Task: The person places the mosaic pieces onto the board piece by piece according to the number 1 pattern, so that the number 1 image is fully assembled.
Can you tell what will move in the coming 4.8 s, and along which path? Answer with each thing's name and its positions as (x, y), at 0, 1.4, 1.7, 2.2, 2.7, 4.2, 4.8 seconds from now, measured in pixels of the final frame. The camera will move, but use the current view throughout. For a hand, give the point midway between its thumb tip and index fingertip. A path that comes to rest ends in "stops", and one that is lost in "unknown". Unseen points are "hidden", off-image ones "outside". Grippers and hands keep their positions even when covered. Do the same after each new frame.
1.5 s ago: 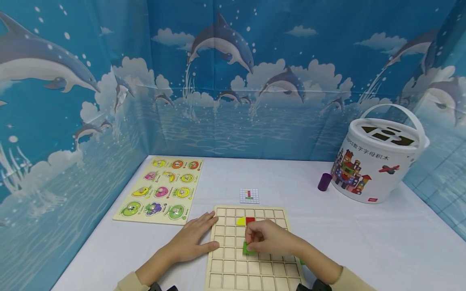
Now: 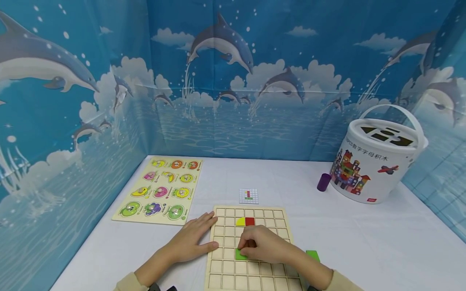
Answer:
green square mosaic tile: (312, 256) (312, 256) (312, 256) (312, 256) (313, 255) (305, 246) (285, 244)
right hand: (246, 253) (293, 245) (303, 245) (317, 252) (319, 254) (312, 244) (293, 242)

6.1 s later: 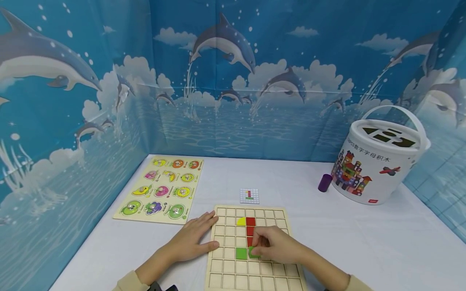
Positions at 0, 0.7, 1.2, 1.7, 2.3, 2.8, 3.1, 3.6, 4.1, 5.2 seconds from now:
right hand: (260, 251) (259, 253) (261, 253) (262, 251) (279, 249) (294, 247) (303, 246) (310, 253) (311, 256) (305, 249)

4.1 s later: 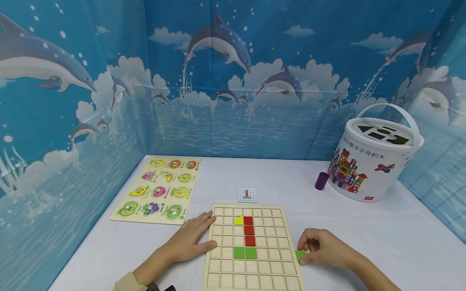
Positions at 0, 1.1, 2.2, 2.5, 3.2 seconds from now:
green square mosaic tile: (301, 256) (295, 250) (265, 249) (263, 250) (262, 253)
right hand: (308, 254) (302, 247) (272, 246) (268, 248) (267, 252)

